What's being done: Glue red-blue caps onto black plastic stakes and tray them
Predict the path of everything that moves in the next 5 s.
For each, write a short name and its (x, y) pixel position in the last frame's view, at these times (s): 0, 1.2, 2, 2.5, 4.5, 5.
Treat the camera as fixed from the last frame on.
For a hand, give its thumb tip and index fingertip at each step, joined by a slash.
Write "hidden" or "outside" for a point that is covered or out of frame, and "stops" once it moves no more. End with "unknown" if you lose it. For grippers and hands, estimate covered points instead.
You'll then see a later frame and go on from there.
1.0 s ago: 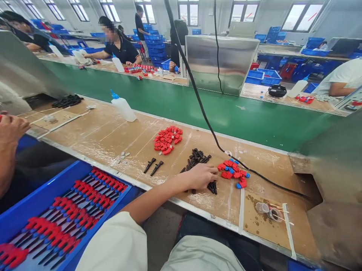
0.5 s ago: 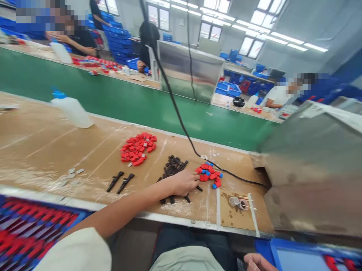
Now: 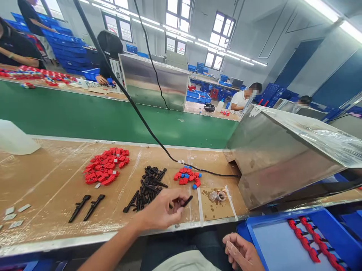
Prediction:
black plastic stake: (184, 203) (201, 202) (209, 198) (211, 195) stops
wooden cotton swab: hidden (225, 196) (227, 194) (227, 198) hidden (223, 206)
left hand: (182, 210)/(185, 208) (203, 203)/(202, 205) (211, 197)/(211, 200) (214, 192)/(212, 195) stops
right hand: (228, 240)/(222, 247) (228, 194)/(228, 194) (232, 192)/(230, 195) (233, 199)/(229, 199) unknown

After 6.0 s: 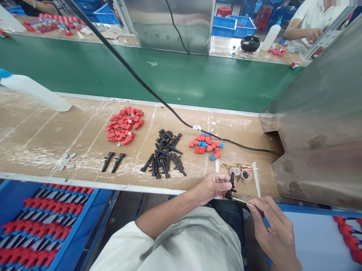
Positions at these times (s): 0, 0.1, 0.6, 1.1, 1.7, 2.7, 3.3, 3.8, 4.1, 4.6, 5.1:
black plastic stake: (231, 186) (230, 185) (224, 181) (223, 183) (220, 183) (218, 183) (213, 179) (194, 171) (189, 169) (185, 169) (184, 171)
wooden cotton swab: (240, 200) (240, 200) (236, 197) (234, 195) (233, 195) (240, 198) (251, 178) hidden hidden hidden hidden
red-blue plastic cap: (215, 155) (215, 155) (215, 155) (215, 155) (215, 155) (215, 155) (215, 155) (215, 155) (215, 155) (211, 156) (207, 165)
left hand: (235, 186)/(231, 189) (234, 186)/(230, 188) (228, 180)/(225, 183) (224, 183)/(224, 186) (223, 182)/(222, 183) (221, 183)/(220, 183) (215, 179)/(215, 179) (195, 171)/(196, 170) (188, 169)/(193, 168) (183, 168)/(188, 168) (183, 171)/(187, 170)
right hand: (252, 204)/(247, 206) (252, 205)/(246, 206) (246, 205)/(240, 205) (242, 201)/(238, 204) (243, 195)/(241, 204) (251, 195)/(248, 205) (256, 178)/(252, 177) (233, 172)/(225, 165) (220, 160)/(214, 152) (212, 158)/(212, 157) (201, 167)/(206, 169)

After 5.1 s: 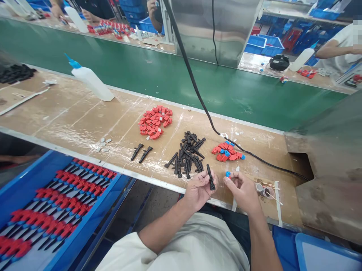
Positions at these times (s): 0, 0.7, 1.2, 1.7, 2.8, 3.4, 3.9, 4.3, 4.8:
black plastic stake: (210, 178) (216, 178) (218, 180) (220, 181) (233, 186) (228, 183) (233, 186) stops
red-blue plastic cap: (230, 176) (233, 185) (248, 196) (257, 199) (250, 197) (262, 199) (245, 202) (241, 202) (240, 201)
left hand: (211, 178)/(212, 178) (219, 177)/(218, 178) (221, 180)/(218, 176) (225, 181)/(221, 178) (237, 186)/(232, 186) (233, 182)/(228, 180) (239, 186)/(230, 188) stops
right hand: (224, 177)/(227, 180) (237, 181)/(228, 182) (249, 198)/(241, 191) (253, 205)/(249, 190) (255, 196)/(251, 188) (264, 209)/(258, 193) (251, 201)/(241, 190) (245, 203)/(240, 188) (242, 204)/(242, 189)

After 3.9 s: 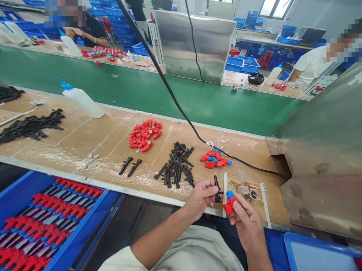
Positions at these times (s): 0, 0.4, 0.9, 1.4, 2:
left hand: (221, 188)/(216, 191) (222, 188)/(214, 193) (223, 188)/(215, 192) (223, 189)/(215, 192) (218, 201)/(227, 199)
right hand: (234, 201)/(227, 192) (230, 204)/(226, 191) (227, 205)/(226, 191) (225, 205)/(224, 191) (220, 209)/(225, 198)

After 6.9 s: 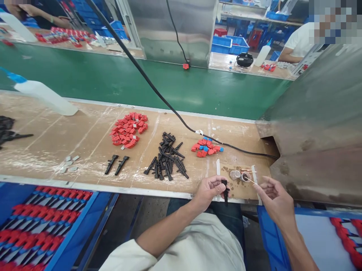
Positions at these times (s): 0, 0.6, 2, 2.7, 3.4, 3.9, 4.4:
wooden cotton swab: (252, 181) (253, 177) (257, 185) stops
black plastic stake: (225, 191) (223, 187) (245, 195) (244, 196) stops
left hand: (227, 186)/(227, 183) (225, 184)/(227, 180) (249, 191)/(245, 192) (249, 190)/(245, 192) (248, 193)/(244, 194) stops
right hand: (254, 185)/(259, 180) (261, 176)/(258, 179) (266, 181)/(264, 190) (262, 181)/(261, 190) (261, 179)/(261, 188) (261, 179)/(262, 188) (264, 181)/(264, 188)

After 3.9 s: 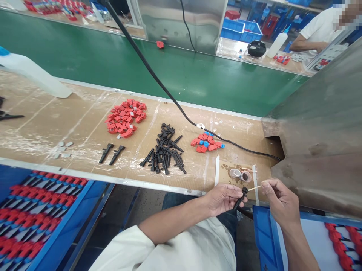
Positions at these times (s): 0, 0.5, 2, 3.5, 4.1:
wooden cotton swab: (255, 188) (256, 189) (247, 197) (268, 187) (258, 181)
black plastic stake: (241, 198) (241, 198) (236, 197) (229, 194) (228, 192)
left hand: (245, 195)/(242, 195) (244, 195)/(243, 195) (240, 194)/(238, 193) (230, 190)/(231, 187) (229, 189)/(229, 186)
right hand: (263, 182)/(262, 190) (265, 183)/(264, 191) (255, 207)/(251, 209) (281, 190)/(280, 201) (269, 183)/(266, 184)

